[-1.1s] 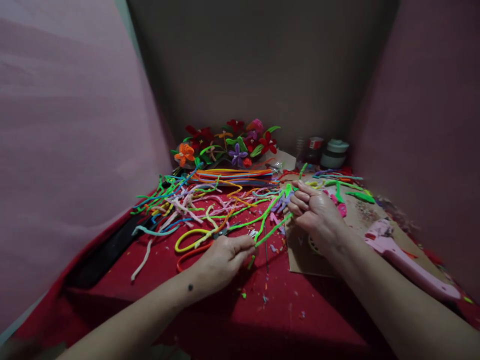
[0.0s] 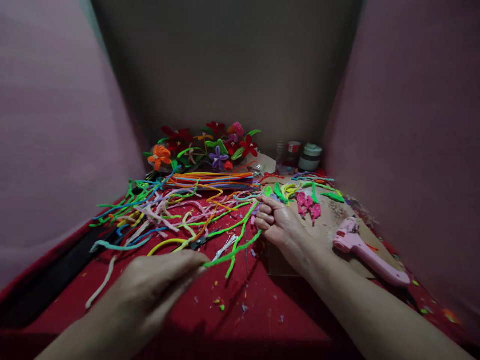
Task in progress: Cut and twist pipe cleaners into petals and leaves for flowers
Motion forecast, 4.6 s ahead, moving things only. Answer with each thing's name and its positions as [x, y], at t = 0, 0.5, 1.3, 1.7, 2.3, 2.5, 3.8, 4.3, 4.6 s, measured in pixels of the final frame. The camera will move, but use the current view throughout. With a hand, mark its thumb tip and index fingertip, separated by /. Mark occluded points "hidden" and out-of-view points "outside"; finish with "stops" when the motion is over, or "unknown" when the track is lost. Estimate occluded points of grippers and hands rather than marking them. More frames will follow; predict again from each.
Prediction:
green pipe cleaner: [240, 249] [247, 253] [233, 231] [240, 245] [230, 227] [230, 230] [227, 195] stops
left hand: [199, 280]/[210, 279] [222, 292]/[219, 300] [224, 181]/[228, 178] [245, 200]/[250, 201] [217, 181]/[221, 188] [214, 179]/[218, 190] [239, 206]/[238, 208] [239, 207]/[236, 211] [239, 204]/[232, 213]
right hand: [260, 198]/[262, 199] [253, 208]/[255, 208] [255, 198]/[251, 195] [244, 207]/[243, 211] [231, 226]/[229, 228] [228, 231]/[231, 237] [236, 221]/[238, 222] [235, 220]/[237, 223] [234, 225]/[239, 228]

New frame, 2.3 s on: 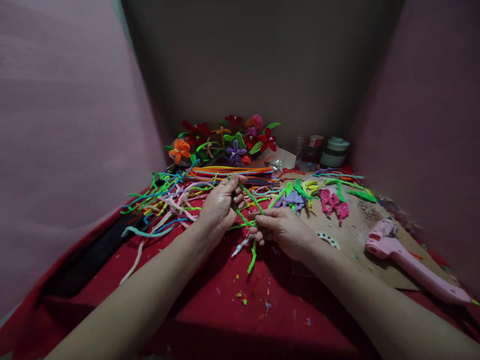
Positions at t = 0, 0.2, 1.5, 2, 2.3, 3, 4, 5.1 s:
green pipe cleaner: [252, 220] [252, 222] [250, 187] [248, 190] [250, 191] [255, 200] [262, 200] [257, 204]
left hand: [240, 172]/[243, 180] [236, 171]/[240, 182] [263, 198]/[261, 201] [262, 200]/[258, 204] [263, 197]/[254, 206] [263, 198]/[252, 205] [263, 207]/[261, 212] [264, 210]/[258, 214]
right hand: [253, 219]/[251, 221] [250, 224]/[254, 230] [259, 214]/[261, 216] [258, 213]/[260, 216] [256, 218]/[261, 221] [259, 216]/[258, 216] [265, 215]/[266, 218] [262, 213]/[262, 222]

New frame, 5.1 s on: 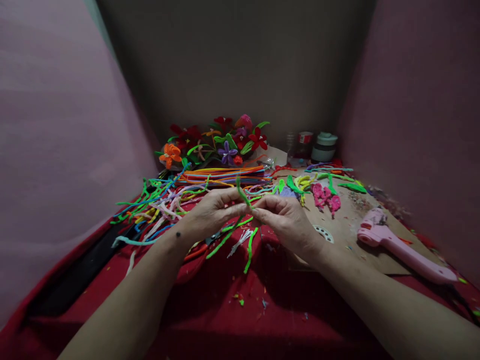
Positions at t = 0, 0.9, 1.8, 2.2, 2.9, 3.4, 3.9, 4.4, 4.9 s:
green pipe cleaner: [247, 203] [247, 205] [252, 202] [255, 197] [255, 201] [257, 199] [256, 198] [259, 206] [262, 207]
left hand: [254, 208]/[249, 213] [251, 209]/[244, 217] [250, 209]/[247, 213] [258, 207]/[249, 209] [256, 203]/[249, 206] [259, 205]/[254, 218] [261, 207]/[251, 214] [264, 215]/[256, 214] [264, 219]/[259, 219]
right hand: [252, 212]/[253, 221] [254, 207]/[246, 205] [256, 207]/[262, 212] [259, 201]/[264, 206] [256, 207]/[265, 214] [258, 206]/[265, 213] [256, 205]/[262, 209] [258, 198]/[260, 206] [259, 198]/[264, 203]

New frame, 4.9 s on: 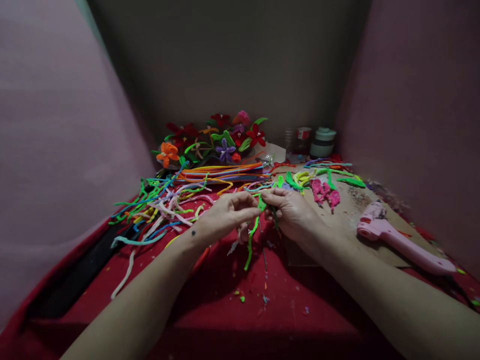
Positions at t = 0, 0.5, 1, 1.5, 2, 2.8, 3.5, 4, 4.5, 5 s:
green pipe cleaner: [262, 204] [253, 189] [252, 191] [250, 195] [255, 195] [260, 203] stops
left hand: [263, 216]/[259, 215] [252, 197]/[246, 206] [255, 204]/[251, 209] [255, 207]/[252, 204] [254, 213]/[259, 209] [253, 222]/[254, 219] [263, 217]/[260, 208] [260, 213]/[261, 211] [258, 214]/[264, 215] [264, 214]/[264, 222]
right hand: [258, 195]/[263, 200] [254, 202]/[262, 211] [259, 191]/[267, 194] [255, 202]/[251, 203] [253, 203]/[263, 215] [259, 193]/[264, 199] [265, 189]/[272, 194] [267, 186]/[274, 192] [266, 185]/[273, 191] [262, 190]/[268, 196]

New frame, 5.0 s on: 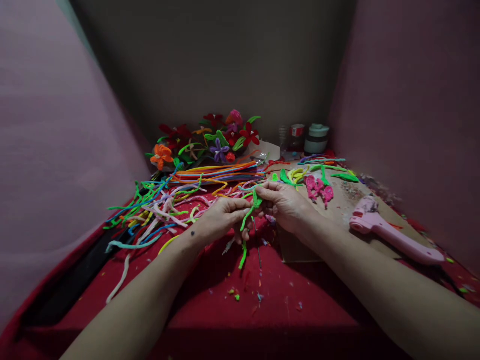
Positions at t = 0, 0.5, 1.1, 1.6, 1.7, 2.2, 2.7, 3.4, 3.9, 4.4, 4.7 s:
green pipe cleaner: [256, 201] [253, 204] [246, 205] [245, 203] [245, 204] [245, 213] [244, 209] [243, 212] [250, 195] [254, 195] [245, 204]
left hand: [257, 212]/[257, 221] [251, 216]/[248, 226] [246, 207]/[248, 203] [246, 198]/[240, 203] [244, 199]/[240, 204] [244, 205]/[242, 213] [246, 205]/[242, 210] [245, 206]/[239, 213] [246, 201]/[246, 211] [248, 205]/[247, 211] [244, 199]/[243, 200]
right hand: [254, 189]/[261, 195] [250, 192]/[258, 198] [245, 213]/[244, 195] [244, 204]/[248, 209] [243, 204]/[246, 209] [244, 215]/[249, 218] [244, 214]/[246, 218] [247, 215]/[246, 220] [246, 202]/[254, 205] [249, 201]/[263, 210] [243, 213]/[249, 218]

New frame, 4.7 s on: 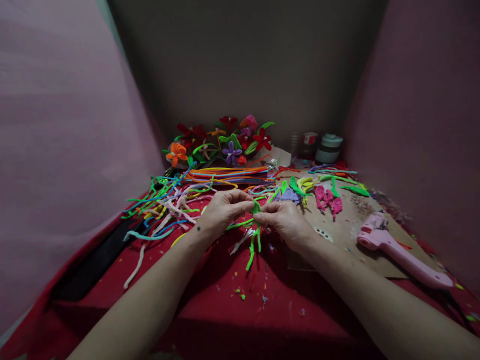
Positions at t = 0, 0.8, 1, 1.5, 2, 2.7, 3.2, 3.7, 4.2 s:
green pipe cleaner: [257, 209] [256, 214] [254, 217] [261, 203] [268, 194] [267, 200] [269, 201] stops
left hand: [256, 205]/[254, 204] [254, 211]/[254, 213] [251, 213]/[250, 216] [260, 216]/[254, 224] [253, 198]/[249, 206] [265, 208]/[262, 200] [259, 209]/[261, 208] [261, 216]/[258, 222] [257, 214]/[255, 218]
right hand: [253, 217]/[259, 223] [252, 219]/[260, 230] [250, 222]/[259, 233] [256, 209]/[263, 218] [263, 200]/[269, 204] [261, 204]/[262, 204] [262, 207]/[267, 210] [262, 211]/[263, 219] [263, 211]/[270, 216]

